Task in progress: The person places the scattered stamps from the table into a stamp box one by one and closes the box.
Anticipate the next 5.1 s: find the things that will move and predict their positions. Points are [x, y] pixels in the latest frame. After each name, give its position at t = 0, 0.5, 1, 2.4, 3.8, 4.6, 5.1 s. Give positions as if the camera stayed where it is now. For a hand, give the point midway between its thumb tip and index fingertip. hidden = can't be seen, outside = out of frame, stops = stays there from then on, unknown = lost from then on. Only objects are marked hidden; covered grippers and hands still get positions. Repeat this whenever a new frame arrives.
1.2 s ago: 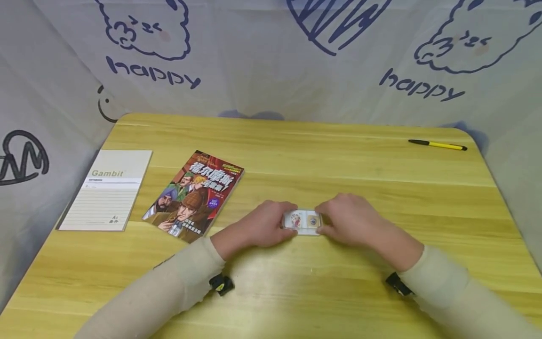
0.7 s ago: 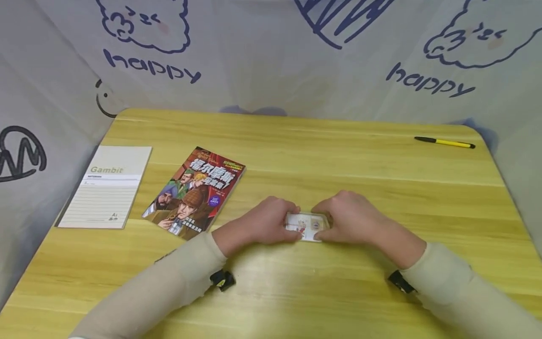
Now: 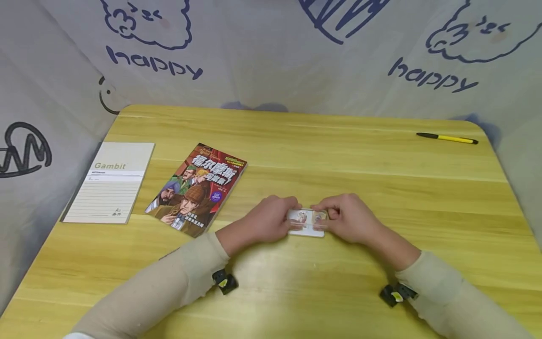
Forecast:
left hand: [292, 213] [296, 213] [290, 214] [294, 225] [297, 222] [297, 225] [294, 226]
right hand: [309, 215] [308, 218] [305, 217] [309, 222] [308, 225] stops

